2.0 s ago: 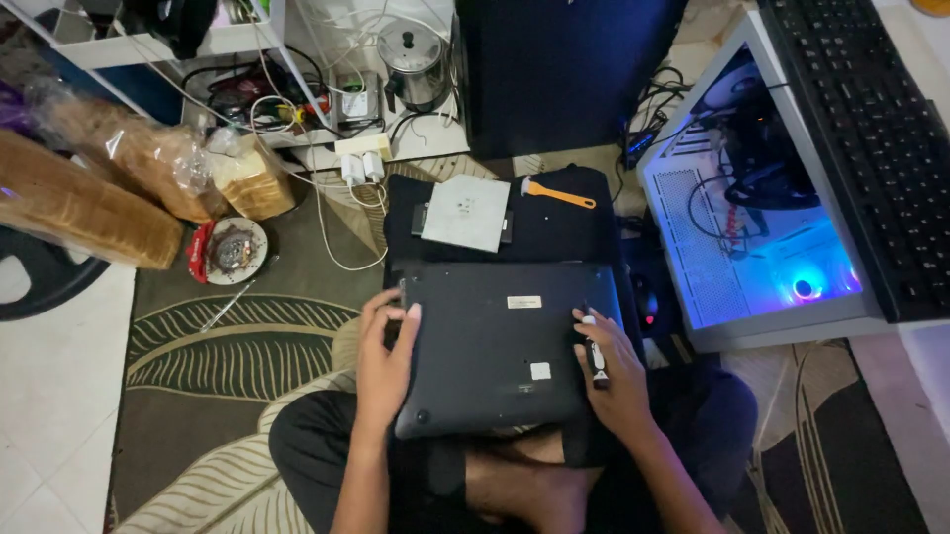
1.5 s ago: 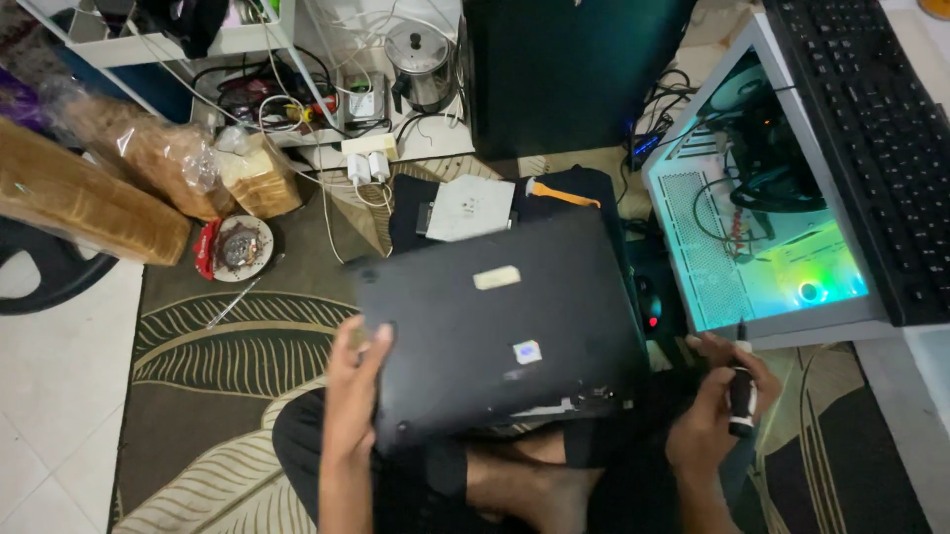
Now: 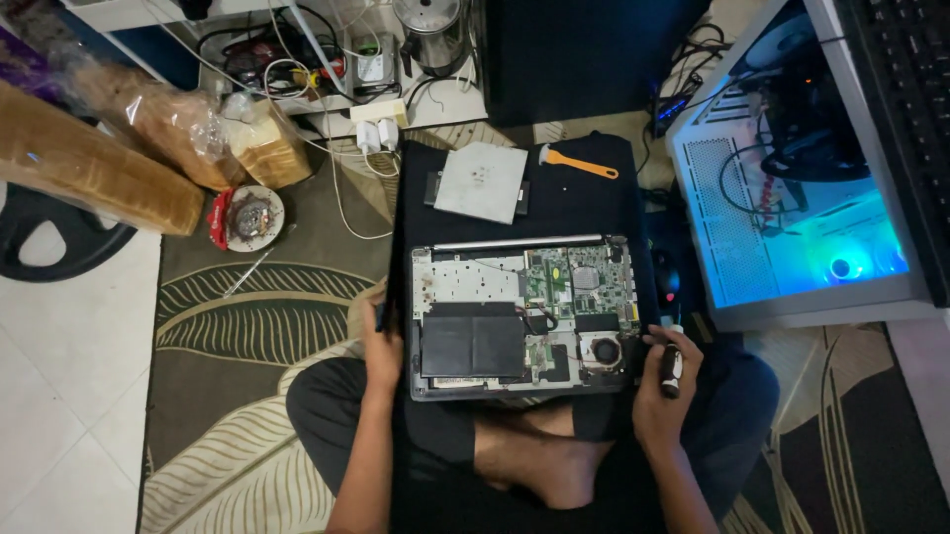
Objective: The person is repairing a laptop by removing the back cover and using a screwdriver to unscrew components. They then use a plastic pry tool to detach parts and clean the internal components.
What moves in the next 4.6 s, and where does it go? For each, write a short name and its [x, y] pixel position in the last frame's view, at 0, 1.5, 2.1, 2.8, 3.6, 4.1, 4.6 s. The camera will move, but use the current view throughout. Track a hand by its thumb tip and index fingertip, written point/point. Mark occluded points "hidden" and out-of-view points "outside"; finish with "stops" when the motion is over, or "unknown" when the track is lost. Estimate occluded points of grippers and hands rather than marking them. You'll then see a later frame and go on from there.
black and white screwdriver: [669, 365] [612, 365] [623, 327] stops
left hand: [392, 320]/[388, 296] [483, 389]/[477, 339] [572, 295]/[565, 280] [569, 234]/[559, 237] [588, 323]/[583, 291] [565, 309]/[563, 295] [558, 306]/[558, 292]
right hand: [657, 350]/[665, 331] [584, 369]/[597, 351] [603, 309]/[610, 294] [599, 310]/[608, 296] [602, 309]/[608, 293] [599, 308]/[605, 294] [594, 310]/[602, 297]

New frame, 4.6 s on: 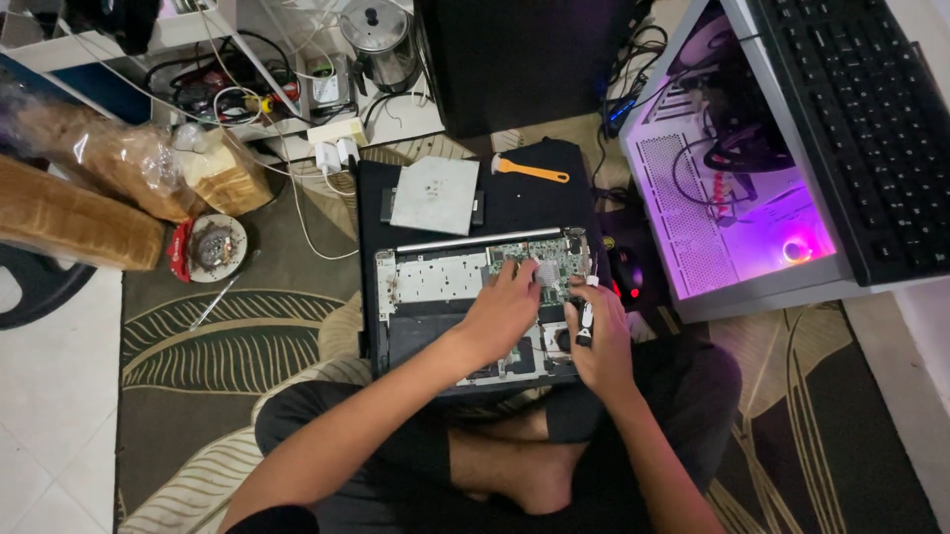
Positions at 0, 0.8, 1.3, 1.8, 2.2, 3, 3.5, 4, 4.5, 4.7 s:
left hand: [528, 304]/[527, 291] [525, 307]/[522, 291] [528, 310]/[525, 293] [530, 299]/[523, 295] [521, 333]/[521, 312] [524, 344]/[524, 335] [334, 353]/[351, 362] [166, 354]/[167, 351] [265, 348]/[262, 343] [304, 363]/[291, 348]

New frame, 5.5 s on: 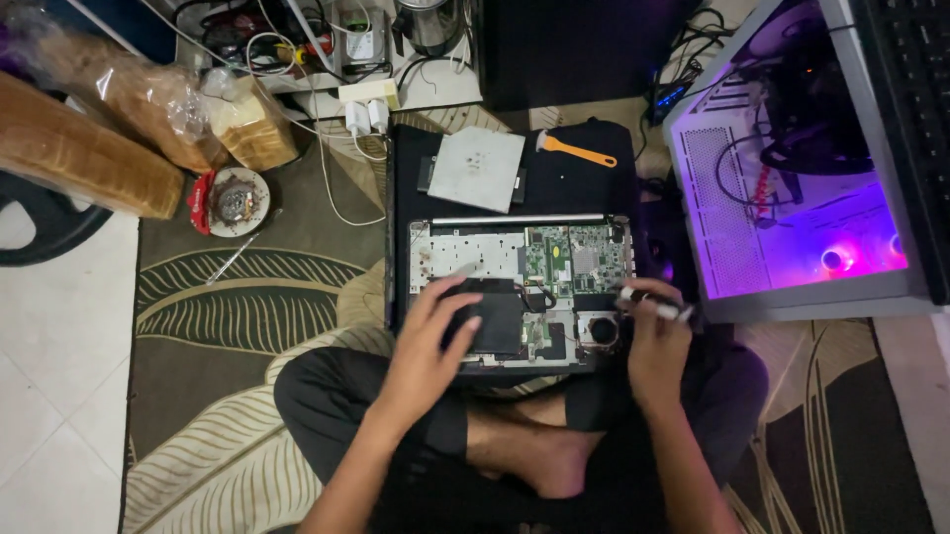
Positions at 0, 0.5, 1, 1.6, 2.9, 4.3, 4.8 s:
black and white screwdriver: [656, 304] [594, 266] [552, 291] [543, 292] [549, 296] [555, 289] [554, 287]
flat black laptop battery: [482, 320] [482, 320] [482, 320] [482, 320] [488, 316] [487, 146] [484, 152]
left hand: [478, 322]/[484, 296] [515, 306]/[508, 274] [520, 304]/[515, 281] [520, 305]/[517, 284] [488, 280]/[479, 278] [449, 129]/[450, 115] [473, 135]/[462, 123]
right hand: [646, 290]/[631, 279] [585, 273]/[597, 233] [547, 291]/[555, 277] [542, 299]/[551, 283] [544, 290]/[549, 282] [550, 282]/[552, 274] [550, 283]/[554, 273]

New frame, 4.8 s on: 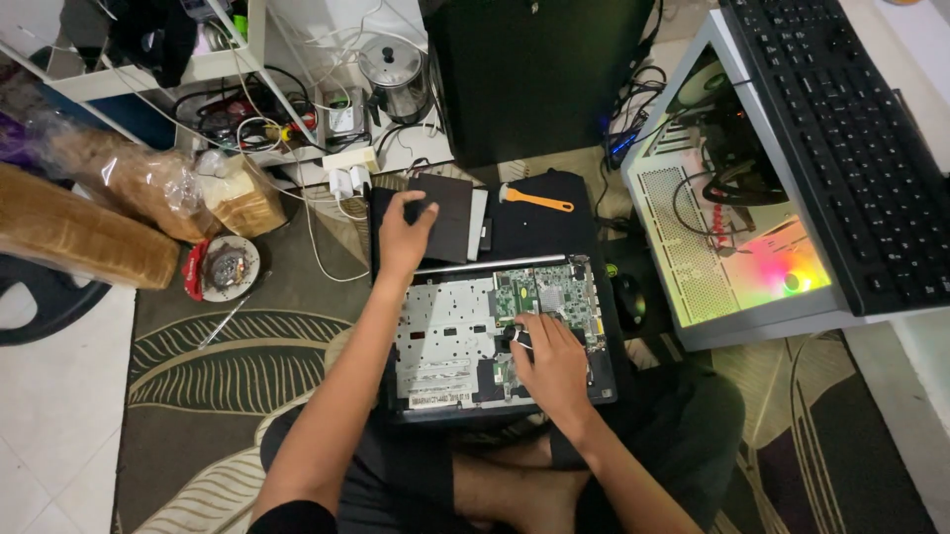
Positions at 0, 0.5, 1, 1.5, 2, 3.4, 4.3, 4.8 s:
black and white screwdriver: [518, 337] [517, 336] [539, 324] [605, 273] [580, 250] [566, 271] stops
left hand: [434, 201]/[424, 191] [446, 240]/[431, 210] [465, 271]/[460, 262] [510, 347]/[507, 312] [513, 345]/[513, 311] stops
right hand: [514, 333]/[517, 323] [512, 335]/[515, 325] [541, 327]/[541, 304] [598, 275]/[666, 243] [570, 257]/[614, 222] [555, 279]/[579, 245] [542, 280]/[581, 243] [552, 276]/[591, 239]

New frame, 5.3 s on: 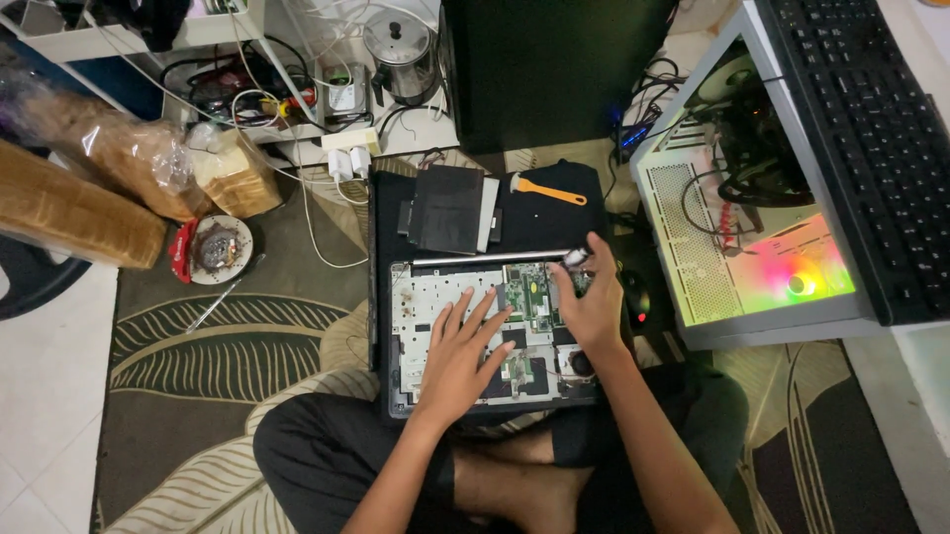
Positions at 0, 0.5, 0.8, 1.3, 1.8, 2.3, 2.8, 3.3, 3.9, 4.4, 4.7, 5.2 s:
black and white screwdriver: [574, 260] [580, 254] [582, 254] [585, 255] [584, 258] [587, 257] [584, 260] [614, 299] [594, 308] [587, 317] [590, 315] [594, 311]
left hand: [514, 343]/[513, 309] [512, 340]/[513, 307] [514, 341]/[513, 308] [510, 330]/[511, 309] [547, 282]/[541, 279] [529, 237]/[525, 239] [524, 230]/[525, 222] [557, 338]/[554, 292] stops
right hand: [556, 270]/[598, 237] [562, 267]/[601, 235] [569, 267]/[608, 234] [568, 263]/[624, 227] [562, 269]/[623, 234] [566, 268]/[625, 237] [564, 268]/[623, 242] [600, 316]/[650, 289] [569, 321]/[614, 297] [557, 323]/[599, 295] [574, 322]/[579, 303] [582, 315]/[589, 303]

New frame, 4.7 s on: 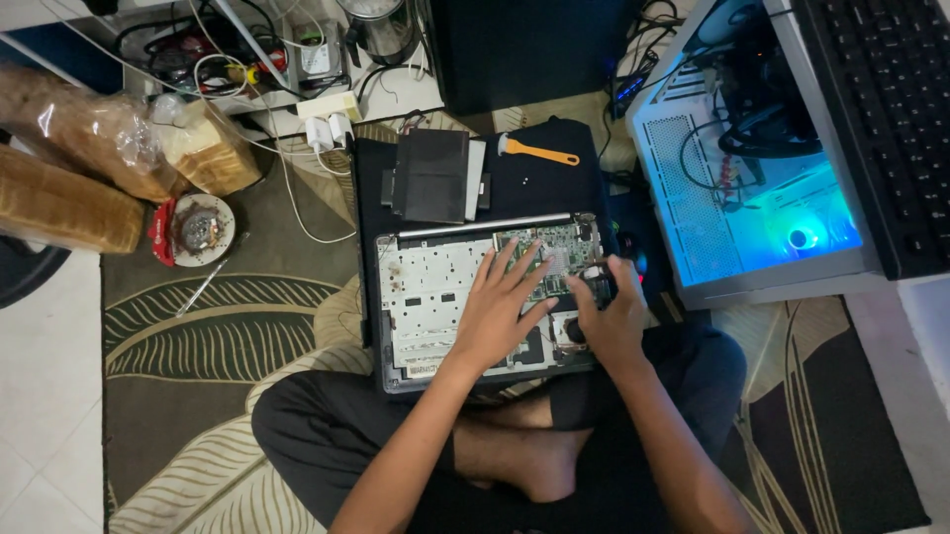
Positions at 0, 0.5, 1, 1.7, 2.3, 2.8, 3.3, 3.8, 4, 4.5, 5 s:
black and white screwdriver: [594, 276] [598, 271] [599, 272] [614, 282] [603, 297] [599, 299] [600, 297] [621, 191] [567, 179] [550, 182] [550, 182]
left hand: [560, 299]/[552, 262] [557, 299]/[554, 261] [558, 300]/[554, 262] [558, 300]/[552, 263] [556, 302]/[553, 296] [528, 205]/[518, 205] [524, 190]/[521, 191] [555, 285]/[552, 262] [554, 277]/[556, 265] [564, 288]/[559, 261] [557, 288]/[555, 254]
right hand: [577, 284]/[583, 264] [586, 276]/[593, 263] [583, 284]/[630, 257] [600, 287]/[655, 267] [581, 297]/[638, 274] [586, 300]/[637, 285] [587, 307]/[642, 288] [597, 205]/[625, 173] [574, 195]/[567, 169] [547, 157]/[553, 131] [556, 159]/[567, 157]

